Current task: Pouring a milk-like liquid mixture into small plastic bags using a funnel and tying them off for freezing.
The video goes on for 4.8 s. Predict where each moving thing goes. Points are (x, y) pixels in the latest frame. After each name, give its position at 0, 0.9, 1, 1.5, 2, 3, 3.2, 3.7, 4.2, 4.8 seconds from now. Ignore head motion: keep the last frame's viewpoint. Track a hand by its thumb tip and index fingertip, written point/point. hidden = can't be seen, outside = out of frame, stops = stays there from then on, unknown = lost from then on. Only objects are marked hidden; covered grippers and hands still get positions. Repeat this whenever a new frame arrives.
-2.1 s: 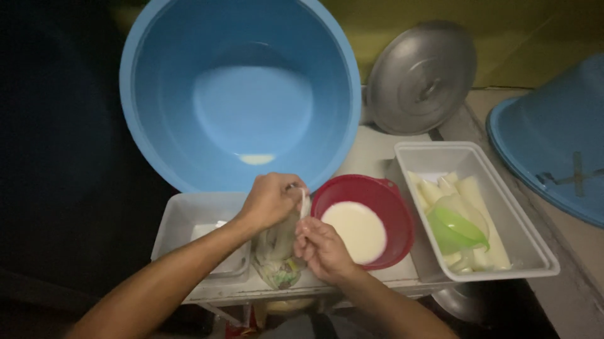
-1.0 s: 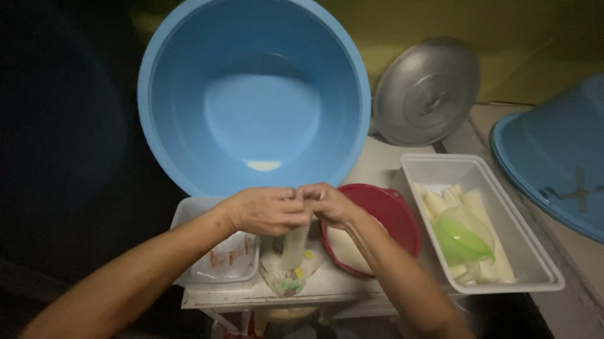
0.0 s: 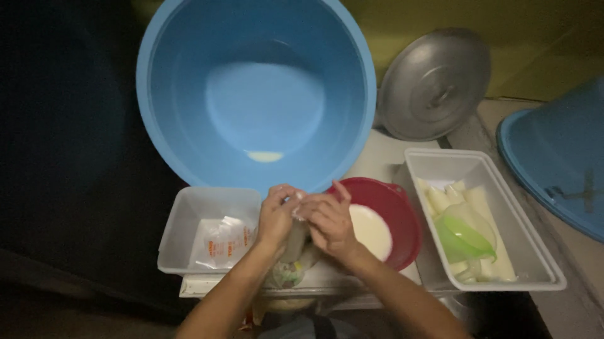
knotted plastic bag of milk mixture: (295, 237) (302, 229) (303, 229) (299, 232) (298, 235) (297, 226) (295, 228) (295, 226) (300, 228) (440, 272)
left hand: (299, 196)/(301, 196) (298, 188)/(295, 180) (298, 188)/(295, 181) (298, 193)/(296, 189) (304, 206)/(301, 203) (287, 191)/(296, 188) (290, 195)/(295, 193) (295, 193)/(289, 197) (306, 203)/(296, 189) (383, 283)/(380, 219)
right hand: (311, 216)/(301, 213) (303, 198)/(309, 188) (305, 196)/(309, 187) (300, 196)/(309, 194) (309, 203)/(312, 199) (304, 189)/(307, 192) (307, 189)/(310, 190) (300, 184)/(302, 183) (319, 165)/(319, 170) (529, 201)/(519, 210)

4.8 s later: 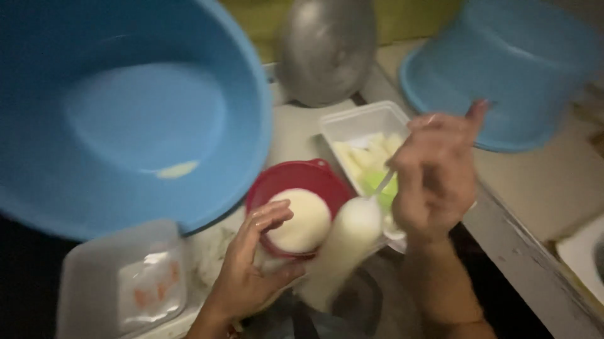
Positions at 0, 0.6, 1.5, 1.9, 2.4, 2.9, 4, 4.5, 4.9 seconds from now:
knotted plastic bag of milk mixture: (342, 250) (466, 94) hidden hidden hidden hidden hidden hidden hidden
long clear plastic bag: hidden hidden hidden hidden hidden hidden (101, 228) (133, 224) (156, 214)
crumpled patterned cloth: (213, 256) (213, 256) (213, 256) (241, 233) (253, 230) (243, 254) (238, 260) stops
pack of plastic bags with orange print: (151, 287) (151, 287) (151, 287) (151, 287) (151, 287) (193, 251) (156, 265) (151, 273) (152, 269)
left hand: (304, 271)/(286, 208) (376, 258)/(378, 225) (233, 205)/(228, 196) (256, 252)/(236, 235) (263, 282)/(271, 273) (175, 234)/(175, 233) (11, 232)/(12, 211) (110, 220)/(93, 204) (120, 219)/(110, 212)
right hand: (401, 154)/(395, 166) (580, 32)/(582, 19) (361, 214)/(341, 215) (250, 259)/(243, 236) (265, 246)/(263, 234) (231, 227)/(224, 210) (181, 211)/(178, 202) (158, 239)/(158, 236) (197, 203)/(196, 198)

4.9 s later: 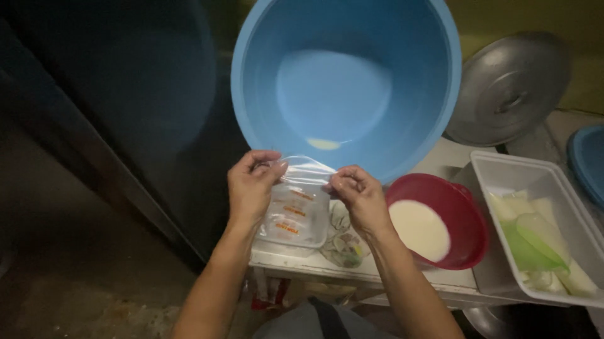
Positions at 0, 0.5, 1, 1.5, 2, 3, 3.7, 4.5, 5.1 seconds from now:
long clear plastic bag: (306, 173) (352, 181) (440, 137) (444, 184) (328, 218) (343, 221) (354, 222) (357, 224) (361, 224)
green plastic funnel: (531, 246) (531, 246) (531, 246) (531, 246) (531, 246) (531, 246) (531, 246) (531, 246) (556, 245)
left hand: (284, 165)/(279, 157) (294, 182)/(283, 158) (294, 216)/(283, 201) (332, 229)/(330, 222) (275, 173)/(265, 175) (327, 197)/(334, 199) (350, 203)/(357, 206) (351, 212)/(364, 205) (365, 208)/(362, 201)
right hand: (336, 179)/(335, 176) (390, 141)/(378, 161) (539, 110)/(507, 126) (593, 144)/(580, 153) (400, 193)/(417, 177) (354, 217)/(359, 219) (354, 217)/(359, 216) (394, 226)/(400, 218) (538, 271)/(546, 270)

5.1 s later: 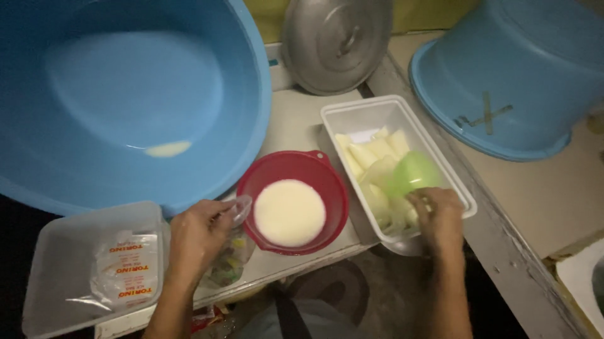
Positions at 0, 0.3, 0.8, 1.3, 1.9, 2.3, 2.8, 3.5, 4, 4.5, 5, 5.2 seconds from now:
long clear plastic bag: (236, 228) (239, 223) (234, 236) (219, 248) (208, 256) (218, 243) (230, 243) (282, 237) (280, 240) (281, 238) stops
green plastic funnel: (414, 175) (402, 169) (252, 193) (236, 204) (218, 179) (200, 173) (208, 197) (275, 200) (270, 203) (271, 200) (268, 197) (269, 194)
red plastic bowl with spout: (292, 202) (292, 202) (292, 202) (292, 202) (292, 202) (306, 200) (325, 162) (318, 114) (302, 108) (298, 107) (303, 103) (303, 101)
left hand: (233, 209)/(230, 200) (235, 210)/(235, 198) (245, 217)/(234, 195) (239, 222)/(221, 189) (227, 207)/(234, 191) (216, 207)/(218, 182) (225, 226)/(227, 211) (280, 226)/(285, 213) (279, 227)/(284, 210) (277, 222)/(280, 201) (274, 218)/(278, 195) (275, 216)/(279, 195)
right hand: (410, 198)/(416, 194) (412, 192)/(415, 187) (279, 229)/(277, 219) (278, 225)/(276, 216) (350, 207)/(371, 192) (334, 232)/(327, 226) (360, 207)/(353, 198) (353, 171)/(351, 149) (342, 170)/(353, 135) (341, 173)/(358, 130) (342, 170)/(361, 127) (342, 170)/(362, 126)

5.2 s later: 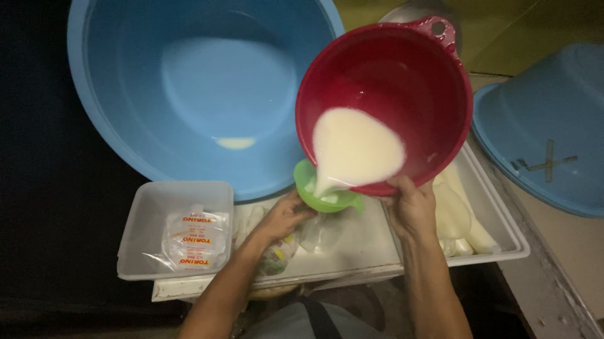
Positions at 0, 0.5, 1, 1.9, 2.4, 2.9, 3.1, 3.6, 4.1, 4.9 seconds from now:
long clear plastic bag: (321, 235) (322, 239) (323, 239) (321, 238) (321, 238) (321, 237) (321, 237) (320, 237) (340, 213) (318, 194)
green plastic funnel: (325, 189) (329, 186) (330, 184) (330, 183) (328, 182) (326, 183) (326, 182) (322, 174) (356, 136) (348, 109)
red plastic bowl with spout: (384, 109) (389, 106) (392, 106) (391, 103) (391, 102) (388, 102) (387, 101) (400, 104) (459, 125) (468, 107)
left hand: (317, 216)/(323, 197) (319, 212)/(325, 199) (320, 210)/(324, 196) (321, 208)/(327, 195) (320, 209)/(325, 196) (318, 209)/(325, 194) (317, 209)/(323, 193) (312, 204)/(318, 191) (344, 175)/(349, 165) (337, 149)/(341, 145)
right hand: (390, 181)/(415, 145) (392, 179)/(413, 145) (394, 180)/(415, 144) (394, 179)/(417, 142) (394, 179)/(418, 142) (393, 179)/(416, 141) (392, 178)/(414, 140) (407, 169)/(406, 147) (453, 180)/(447, 165) (454, 164)/(464, 143)

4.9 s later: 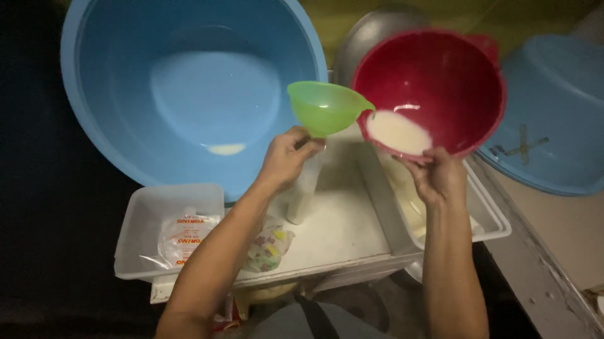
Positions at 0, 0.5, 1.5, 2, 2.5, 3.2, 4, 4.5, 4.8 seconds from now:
long clear plastic bag: (305, 188) (305, 186) (302, 183) (301, 185) (300, 185) (299, 184) (265, 177) (270, 184) (269, 185)
green plastic funnel: (327, 106) (332, 109) (324, 104) (324, 104) (323, 104) (323, 103) (268, 90) (279, 104) (283, 107)
red plastic bowl with spout: (429, 94) (440, 32) (400, 23) (396, 22) (395, 21) (400, 21) (349, 199) (331, 212) (325, 216)
left hand: (319, 145)/(323, 141) (323, 145)/(324, 140) (318, 140)/(321, 131) (317, 140)/(320, 134) (316, 141)/(320, 134) (315, 141)/(319, 133) (269, 130)/(274, 122) (277, 143)/(283, 136) (282, 143)/(285, 133)
right hand: (428, 152)/(437, 132) (433, 94)/(442, 75) (401, 84)/(423, 50) (399, 83)/(414, 52) (397, 81)/(410, 51) (404, 81)/(415, 58) (384, 235)/(377, 234) (351, 241)/(353, 244) (340, 204)/(363, 170)

